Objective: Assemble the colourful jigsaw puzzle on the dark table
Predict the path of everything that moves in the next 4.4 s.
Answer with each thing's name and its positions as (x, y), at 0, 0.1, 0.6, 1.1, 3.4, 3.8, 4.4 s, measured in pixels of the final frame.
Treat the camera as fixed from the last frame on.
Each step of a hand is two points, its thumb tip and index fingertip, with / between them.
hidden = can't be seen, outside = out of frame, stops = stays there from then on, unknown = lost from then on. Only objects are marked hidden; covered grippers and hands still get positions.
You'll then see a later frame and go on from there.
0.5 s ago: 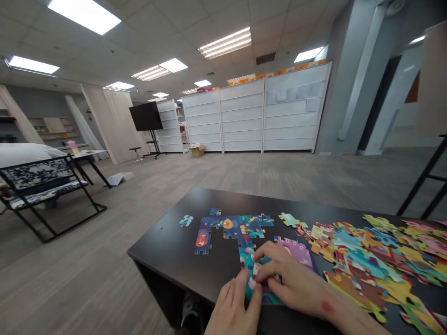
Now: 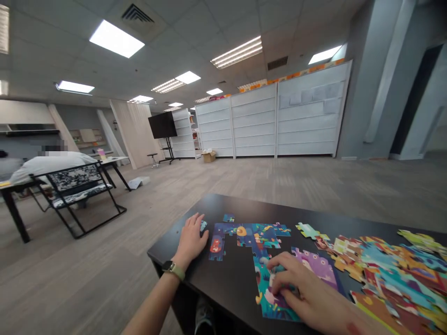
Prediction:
teal leaf-patterned corner puzzle piece: (203, 225) (201, 228) (201, 234) (192, 259) (222, 286) stops
left hand: (207, 232)/(207, 219) (204, 230)/(203, 222) (204, 236)/(203, 232) (186, 249)/(196, 255) (220, 272)/(227, 255) (223, 250)/(229, 241) (250, 278)/(252, 263)
right hand: (286, 291)/(273, 299) (286, 291)/(273, 299) (282, 284)/(272, 288) (281, 284)/(272, 286) (423, 245)/(445, 257) unknown

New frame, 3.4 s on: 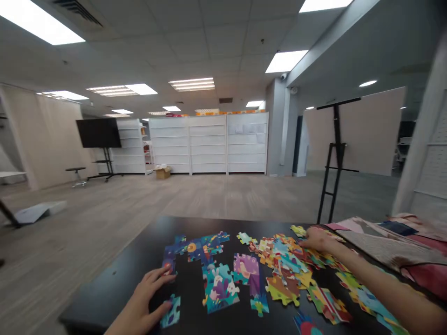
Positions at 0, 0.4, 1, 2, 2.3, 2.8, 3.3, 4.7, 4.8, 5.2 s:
teal puzzle piece with purple spots: hidden hidden (200, 283) (187, 280) (191, 295) (194, 300) (194, 296) (195, 282) stops
left hand: (169, 298)/(177, 277) (173, 272)/(179, 261) (197, 291)/(200, 276) (178, 278)/(179, 263) (189, 281)/(191, 272) (198, 311)/(201, 291) (193, 312)/(200, 288) (196, 285)/(203, 280) (198, 288)/(205, 281) (194, 295)/(200, 264)

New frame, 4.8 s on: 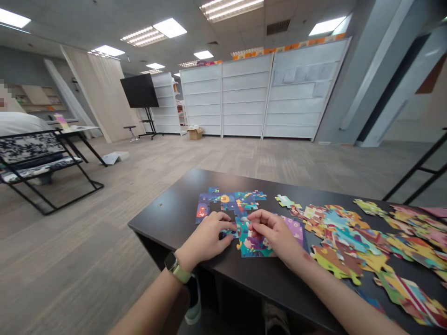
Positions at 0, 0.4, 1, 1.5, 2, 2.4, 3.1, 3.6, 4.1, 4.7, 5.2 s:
teal leaf-patterned corner puzzle piece: (206, 248) (206, 248) (206, 248) (206, 248) (203, 243) (204, 246) (203, 246) (202, 244) (207, 246) (198, 246) (198, 246)
teal puzzle piece with purple spots: (230, 231) (230, 230) (229, 224) (219, 241) (216, 244) (215, 245) stops
left hand: (232, 236)/(239, 233) (228, 242)/(235, 217) (224, 227)/(231, 214) (215, 232)/(219, 226) (202, 252)/(209, 237) (201, 255)/(209, 243) (198, 255)/(208, 244) (195, 251)/(205, 236) (211, 269)/(218, 255) (189, 245)/(195, 231) (197, 248)/(202, 232)
right hand: (251, 224)/(249, 222) (251, 222)/(248, 221) (248, 236)/(238, 237) (239, 240)/(231, 229) (226, 251)/(217, 247) (226, 251)/(217, 248) (226, 250)/(216, 247) (233, 245)/(223, 233) (247, 228)/(235, 215) (246, 241)/(235, 220) (240, 236)/(236, 217)

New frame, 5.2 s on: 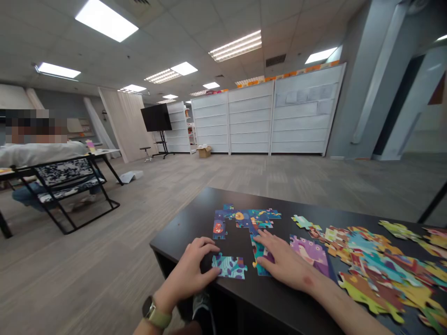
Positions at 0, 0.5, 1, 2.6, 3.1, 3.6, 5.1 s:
left hand: (218, 271)/(221, 254) (222, 273)/(224, 258) (210, 271)/(211, 245) outside outside/(361, 326) outside/(370, 331) outside
right hand: (260, 259)/(253, 239) (260, 259)/(253, 240) (260, 259)/(254, 239) outside unknown

